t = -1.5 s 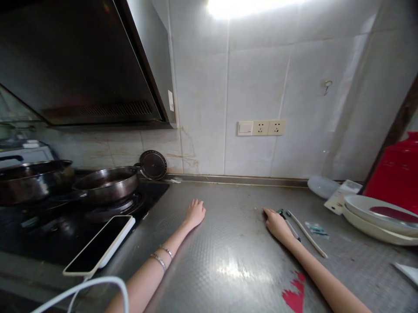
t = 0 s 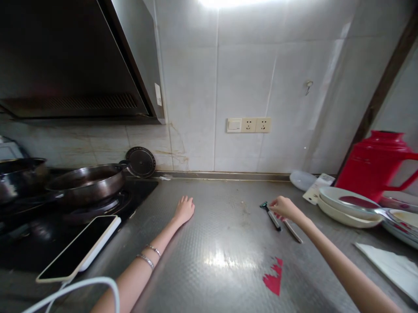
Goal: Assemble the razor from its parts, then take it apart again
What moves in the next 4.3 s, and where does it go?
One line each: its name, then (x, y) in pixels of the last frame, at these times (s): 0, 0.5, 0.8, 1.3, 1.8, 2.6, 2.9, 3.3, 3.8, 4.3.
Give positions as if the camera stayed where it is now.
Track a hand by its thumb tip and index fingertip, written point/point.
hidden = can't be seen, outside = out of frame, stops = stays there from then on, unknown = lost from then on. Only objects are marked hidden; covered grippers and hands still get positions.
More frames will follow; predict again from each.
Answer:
black and silver razor handle: (272, 216) (272, 216) (271, 215) (262, 203) (225, 202) (208, 208) stops
white toothbrush: (291, 228) (291, 228) (291, 228) (291, 228) (291, 228) (291, 228) (291, 228) (291, 228) (285, 218) (248, 205)
left hand: (192, 204)/(193, 200) (192, 203)/(193, 199) (192, 204)/(193, 199) (205, 201)/(202, 199) (231, 201)/(226, 213) (210, 205)/(207, 211) (208, 207)/(205, 212) (210, 207)/(206, 208) stops
right hand: (272, 210)/(271, 212) (275, 222)/(281, 225) (275, 222)/(281, 227) (262, 206)/(267, 214) (229, 213)/(232, 216) (265, 211)/(272, 222) (287, 218)/(294, 226) (286, 220)/(292, 228) (287, 222)/(291, 229) (248, 209)/(251, 216)

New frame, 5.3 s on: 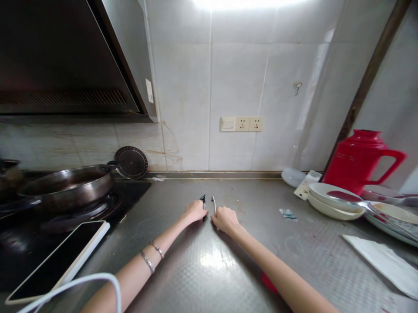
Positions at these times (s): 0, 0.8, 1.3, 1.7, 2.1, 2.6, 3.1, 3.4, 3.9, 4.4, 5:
teal razor cartridge in clear case: (288, 215) (288, 215) (288, 215) (292, 214) (291, 213) (292, 213) (271, 206) (247, 211) (233, 214) (222, 206) (223, 206)
left hand: (206, 211)/(203, 213) (201, 200)/(196, 209) (191, 194)/(188, 201) (203, 197)/(198, 205) (207, 197)/(202, 207) (211, 197)/(205, 207) (223, 201)/(220, 203) (239, 220)/(233, 203) (233, 225)/(229, 209) (224, 213)/(219, 207) (222, 213)/(220, 207)
right hand: (215, 215)/(218, 217) (224, 214)/(226, 218) (290, 212)/(280, 202) (299, 221)/(285, 206) (299, 221)/(286, 208) (300, 221)/(287, 208) (279, 212)/(267, 195) (256, 218)/(241, 195) (243, 222)/(227, 197) (246, 217)/(233, 197) (251, 216)/(235, 198)

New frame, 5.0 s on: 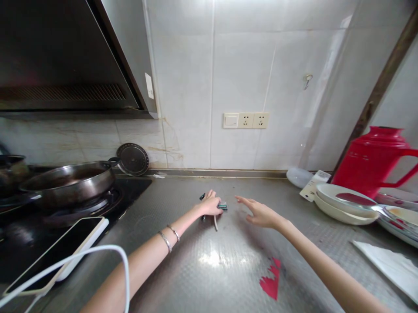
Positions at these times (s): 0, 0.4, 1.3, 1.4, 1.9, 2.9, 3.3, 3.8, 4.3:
black and silver razor handle: (203, 206) (203, 206) (203, 206) (203, 206) (203, 206) (203, 206) (204, 205) (200, 201) (191, 194)
left hand: (222, 213)/(219, 206) (222, 211)/(218, 197) (186, 201)/(183, 196) (186, 201)/(183, 196) (186, 201)/(183, 196) (202, 202)/(203, 204) (207, 205)/(202, 203) (204, 198)/(202, 202) (195, 187)/(197, 193)
right hand: (251, 217)/(235, 197) (249, 211)/(239, 193) (253, 205)/(250, 201) stops

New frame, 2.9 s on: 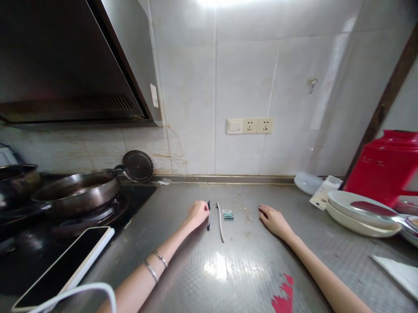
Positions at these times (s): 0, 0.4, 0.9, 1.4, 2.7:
black and silver razor handle: (209, 216) (210, 215) (207, 211) (197, 204) (198, 208)
left hand: (207, 211)/(208, 213) (213, 213)/(208, 212) (209, 206)/(207, 210) (200, 195)/(202, 202) (203, 197)/(201, 207)

